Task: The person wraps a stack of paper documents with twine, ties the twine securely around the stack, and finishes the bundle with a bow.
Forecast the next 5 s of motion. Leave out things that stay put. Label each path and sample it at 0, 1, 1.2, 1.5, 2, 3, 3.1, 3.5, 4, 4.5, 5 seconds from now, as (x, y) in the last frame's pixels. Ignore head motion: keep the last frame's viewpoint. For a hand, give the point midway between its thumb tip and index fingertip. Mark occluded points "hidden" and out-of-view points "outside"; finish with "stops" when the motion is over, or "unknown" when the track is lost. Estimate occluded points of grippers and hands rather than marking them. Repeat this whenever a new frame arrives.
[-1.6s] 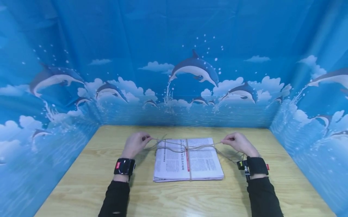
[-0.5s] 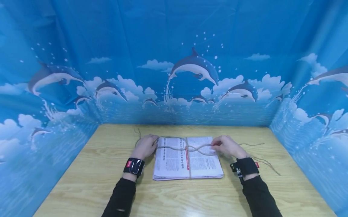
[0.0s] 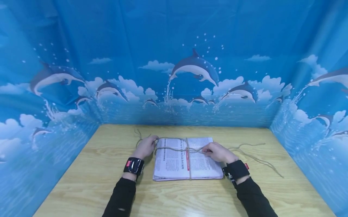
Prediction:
left hand: (156, 140) (152, 144) (158, 143) (164, 142) (161, 141) (158, 145) (158, 144) (157, 151) (157, 160) (158, 156) (155, 149)

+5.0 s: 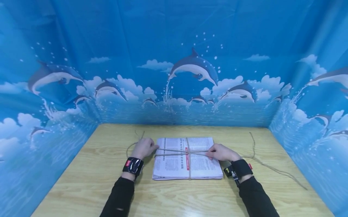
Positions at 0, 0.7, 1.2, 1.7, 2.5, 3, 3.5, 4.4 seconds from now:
left hand: (154, 149) (158, 148) (157, 145) (156, 151) (154, 160) (157, 158) (162, 154) (164, 142)
right hand: (208, 157) (207, 160) (206, 160) (205, 157) (208, 154) (207, 152) (205, 150) (200, 148)

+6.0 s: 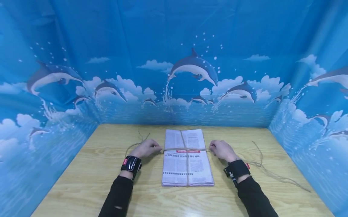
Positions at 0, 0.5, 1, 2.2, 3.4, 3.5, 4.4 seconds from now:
left hand: (160, 151) (157, 149) (161, 134) (175, 131) (183, 141) stops
right hand: (209, 149) (206, 141) (206, 136) (188, 139) (184, 139) (185, 139) (187, 137)

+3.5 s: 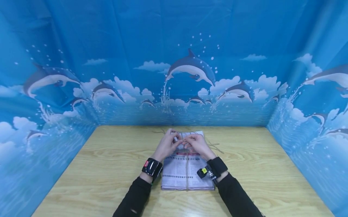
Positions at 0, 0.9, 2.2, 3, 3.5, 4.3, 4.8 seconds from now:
left hand: (181, 142) (182, 142) (167, 129) (161, 140) (151, 143) (140, 150) (139, 147)
right hand: (183, 139) (186, 137) (193, 131) (215, 125) (218, 126) (224, 133) (231, 133)

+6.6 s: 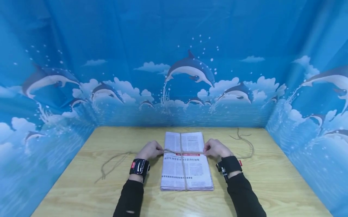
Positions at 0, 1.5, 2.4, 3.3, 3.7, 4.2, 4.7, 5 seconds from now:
left hand: (163, 154) (165, 141) (179, 138) (182, 141) (183, 143) (181, 140) stops
right hand: (204, 154) (198, 142) (196, 135) (186, 114) (175, 102) (173, 125) (179, 132) (174, 138)

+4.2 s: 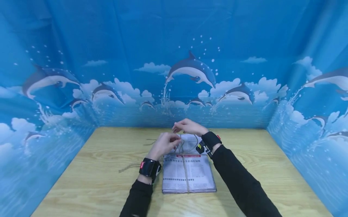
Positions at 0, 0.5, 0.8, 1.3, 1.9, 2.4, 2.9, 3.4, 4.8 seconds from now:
left hand: (181, 141) (180, 140) (180, 141) (180, 141) (178, 139) (177, 142) (171, 152) (164, 137) (178, 140)
right hand: (173, 126) (179, 133) (174, 139) (190, 143) (176, 139) (179, 142) (180, 141) (180, 138) (181, 138)

